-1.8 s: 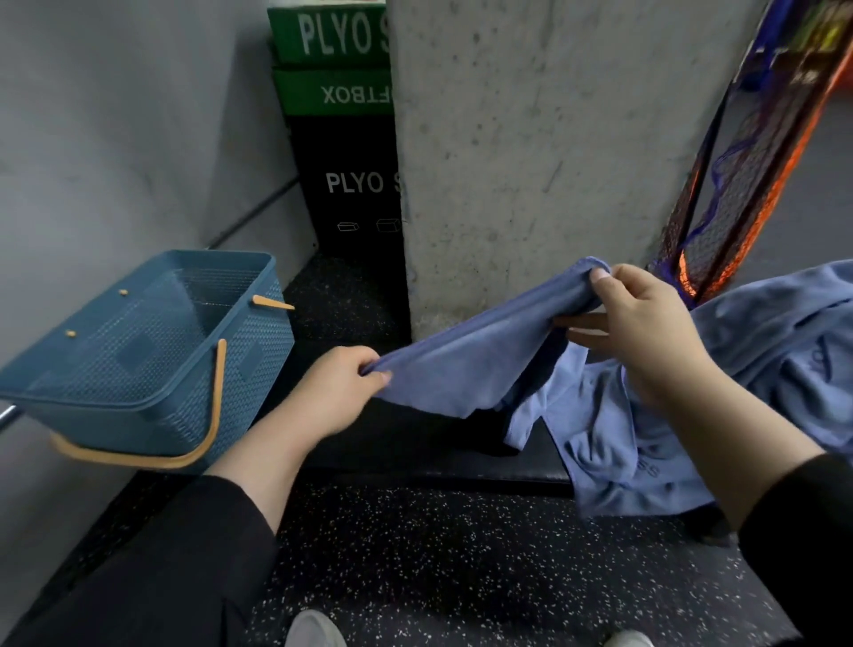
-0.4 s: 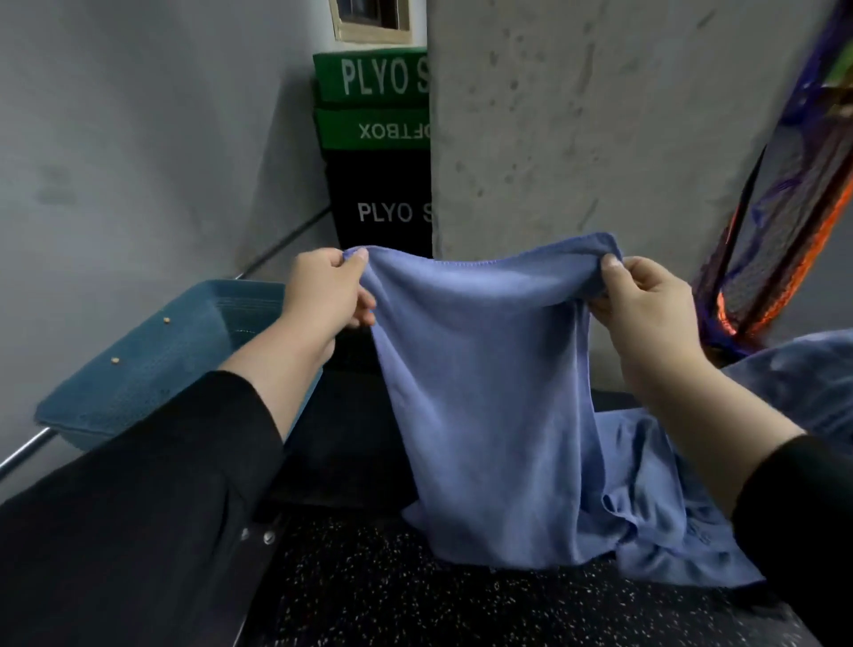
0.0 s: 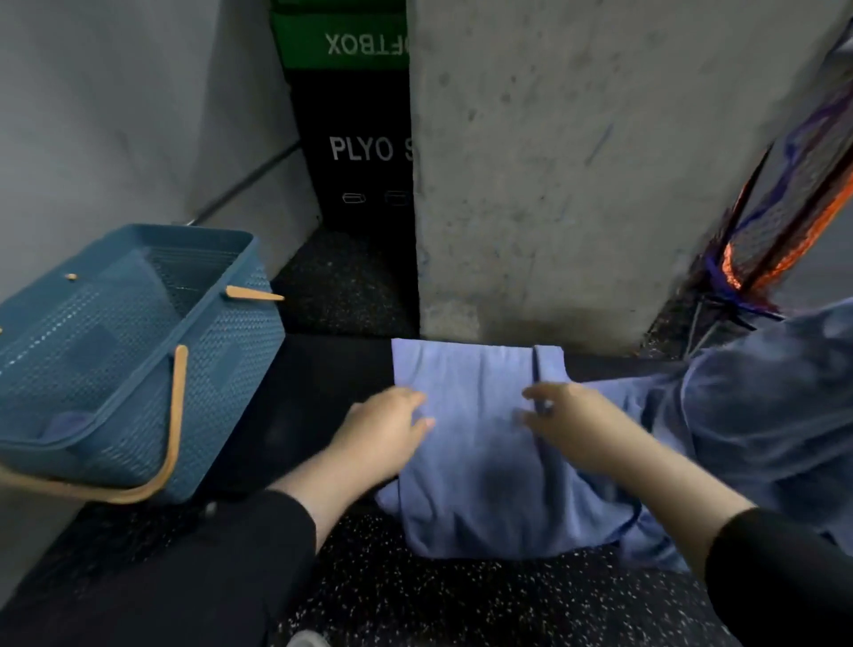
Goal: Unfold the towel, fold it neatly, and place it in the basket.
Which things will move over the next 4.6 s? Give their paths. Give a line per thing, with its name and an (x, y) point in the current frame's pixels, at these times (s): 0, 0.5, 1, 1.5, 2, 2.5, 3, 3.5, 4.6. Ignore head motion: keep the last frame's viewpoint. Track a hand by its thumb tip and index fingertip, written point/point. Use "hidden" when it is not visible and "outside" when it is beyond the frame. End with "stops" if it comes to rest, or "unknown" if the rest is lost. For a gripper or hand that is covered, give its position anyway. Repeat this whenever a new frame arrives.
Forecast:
blue towel: (480, 447) (476, 433) (480, 408) (476, 399) (472, 390) (493, 390) (498, 403) (481, 418) (475, 433)
left hand: (431, 419)/(422, 393) (423, 393)/(416, 375) (437, 412)/(434, 384) (457, 424)/(450, 438) (455, 413)/(467, 411) (501, 400)/(497, 404) (518, 390)/(524, 408) (415, 439)/(372, 446) (387, 361)/(386, 375)
right hand: (520, 416)/(525, 401) (535, 422)/(536, 413) (544, 493)/(533, 454) (541, 432)/(533, 429) (501, 446)/(507, 451) (537, 400)/(543, 416) (524, 429)/(532, 420) (586, 372)/(604, 413) (564, 358)/(562, 382)

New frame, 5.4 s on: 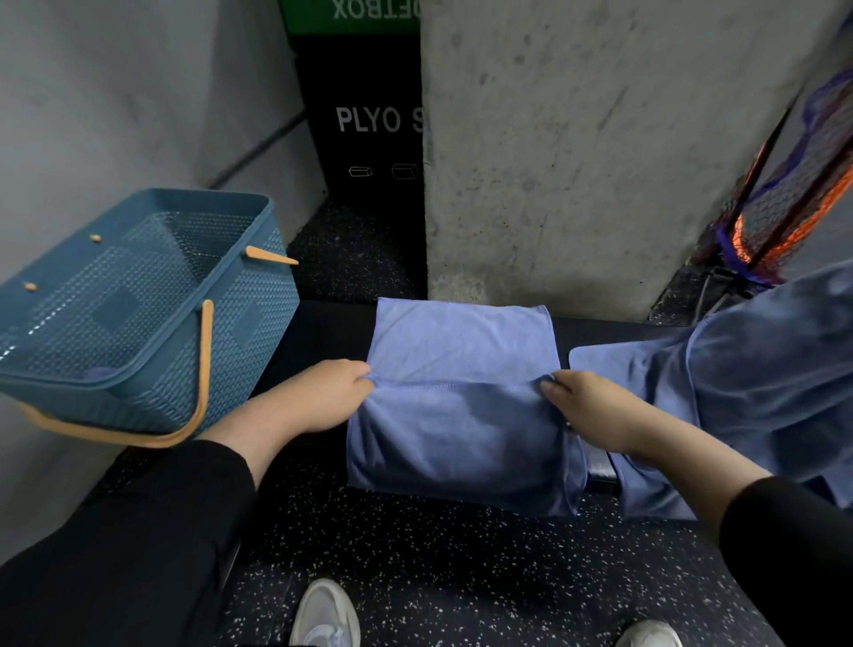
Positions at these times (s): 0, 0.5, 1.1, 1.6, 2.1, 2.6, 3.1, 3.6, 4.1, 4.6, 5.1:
blue towel: (464, 407) (469, 374) (462, 435) (465, 418) (465, 420) (464, 422) (463, 407) (483, 362) (499, 287) (493, 321) (480, 352)
left hand: (365, 377)/(351, 394) (368, 289)/(364, 310) (382, 351)/(367, 370) (366, 322)/(361, 347) (373, 336)/(373, 332) (375, 343)/(377, 344) (373, 323)/(375, 323) (341, 266)/(347, 263) (274, 138)/(274, 181) (299, 178)/(290, 215) (335, 188)/(322, 214)
right hand: (543, 380)/(559, 408) (563, 282)/(553, 315) (543, 361)/(552, 390) (559, 325)/(564, 352) (532, 328)/(541, 339) (525, 338)/(530, 339) (540, 306)/(542, 313) (616, 247)/(616, 221) (744, 148)/(750, 168) (710, 182)/(696, 200) (618, 193)/(606, 207)

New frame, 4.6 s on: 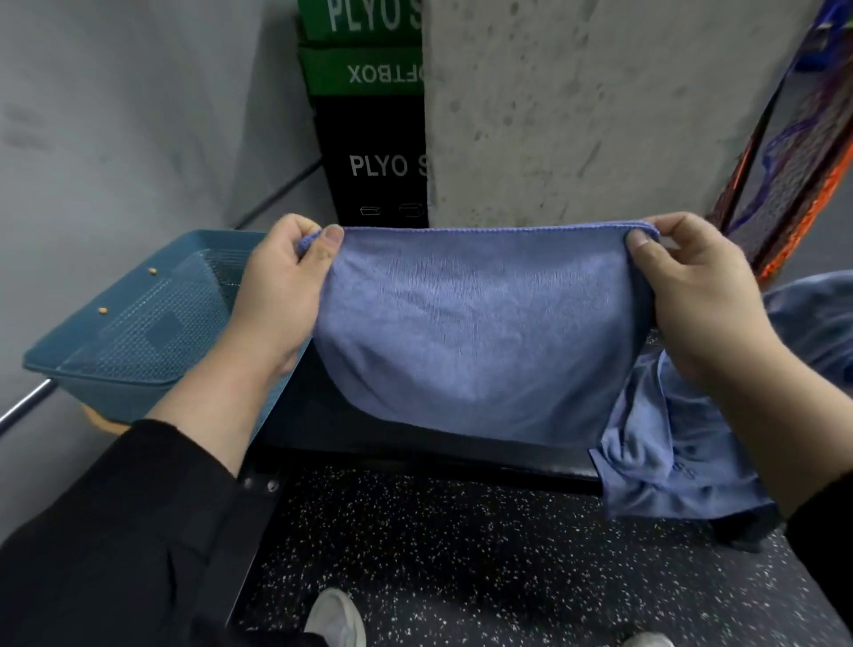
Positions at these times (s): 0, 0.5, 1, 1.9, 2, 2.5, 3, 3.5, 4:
blue towel: (477, 331) (472, 361) (461, 392) (465, 386) (466, 387) (464, 387) stops
left hand: (332, 226)/(325, 252) (355, 230)/(344, 251) (404, 410)/(404, 388) (389, 380)/(384, 393) (396, 391)/(390, 396) (374, 434)/(382, 414) (376, 409)/(377, 399) (382, 383)/(394, 370) (383, 386)/(373, 379)
right hand: (635, 226)/(626, 239) (578, 233)/(570, 243) (456, 431)/(457, 396) (422, 453)/(424, 408) (422, 453)/(423, 408) (423, 458)/(424, 407) (446, 450)/(438, 423) (460, 447)/(440, 426) (456, 473)/(444, 431)

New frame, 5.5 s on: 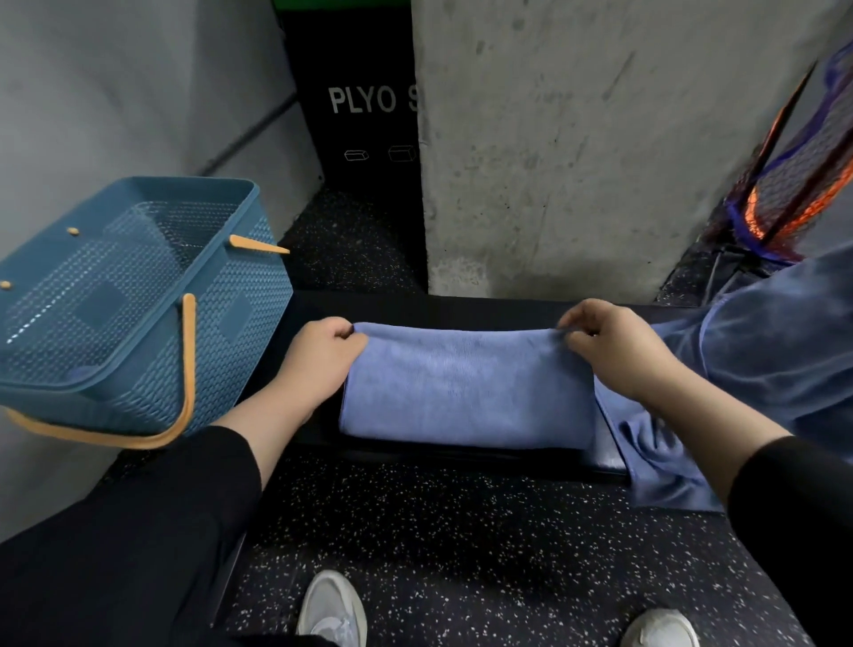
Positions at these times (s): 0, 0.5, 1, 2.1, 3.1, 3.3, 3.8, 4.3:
blue towel: (469, 387) (462, 394) (455, 378) (461, 358) (468, 380) (466, 381) (465, 385) (466, 377)
left hand: (358, 339)/(354, 351) (421, 385)/(426, 359) (408, 373)/(399, 384) (417, 462)/(425, 402) (412, 340)/(392, 308) (436, 352)/(432, 317) (447, 394)/(433, 342) (460, 428)/(459, 376)
right hand: (572, 338)/(560, 331) (495, 394)/(504, 395) (477, 385)/(479, 385) (484, 410)/(490, 420) (495, 328)/(505, 325) (490, 330)/(488, 311) (493, 394)/(484, 346) (504, 393)/(496, 384)

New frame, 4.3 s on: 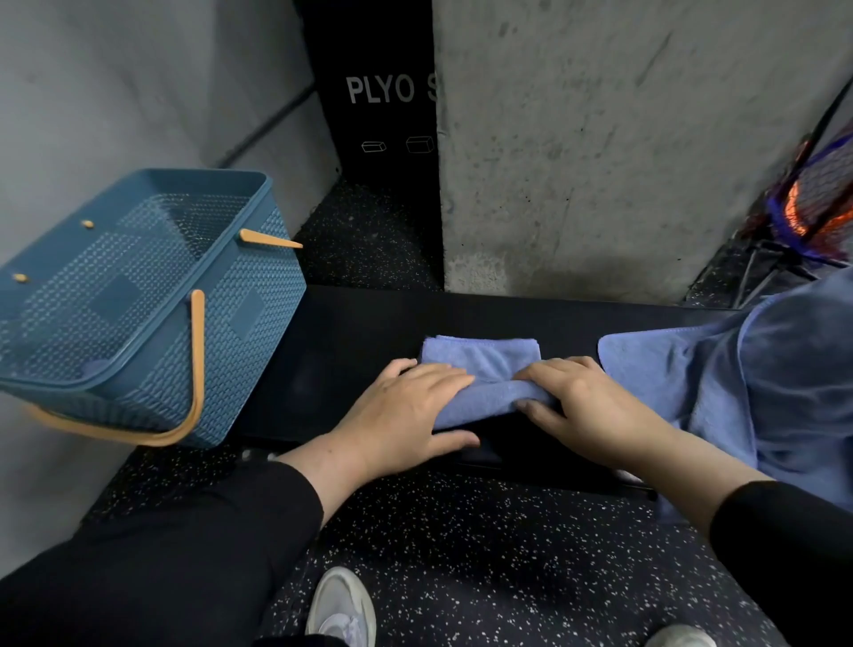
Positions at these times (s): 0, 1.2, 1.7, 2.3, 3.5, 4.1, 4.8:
blue towel: (482, 380) (480, 386) (478, 314) (126, 294) (26, 363) hidden hidden
left hand: (475, 434)/(474, 378) (459, 367)/(462, 345) (434, 294)/(419, 305) (277, 235)/(232, 201) outside outside (586, 375)/(572, 347)
right hand: (523, 399)/(514, 388) (495, 391)/(499, 350) (497, 327)/(498, 314) (298, 308)/(305, 299) (121, 362)/(169, 361) (47, 97)/(81, 138) (634, 435)/(650, 405)

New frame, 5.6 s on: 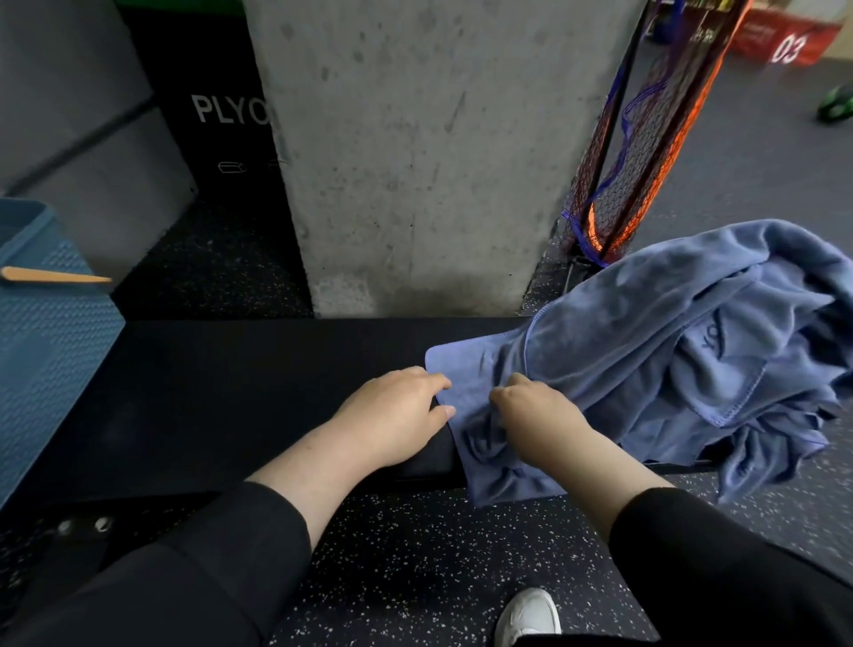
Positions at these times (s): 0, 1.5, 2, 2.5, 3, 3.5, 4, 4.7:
blue towel with Yoga Fitness print: (653, 313) (519, 311) (461, 147) (455, 264) (383, 295) (300, 232) (226, 330) (313, 351)
left hand: (453, 403)/(448, 379) (401, 258)/(398, 270) (252, 213)/(266, 243) (285, 237)/(250, 176) (172, 244)/(177, 218) outside outside (188, 170)/(138, 124)
right hand: (514, 420)/(503, 409) (456, 198)/(469, 243) outside outside outside unknown

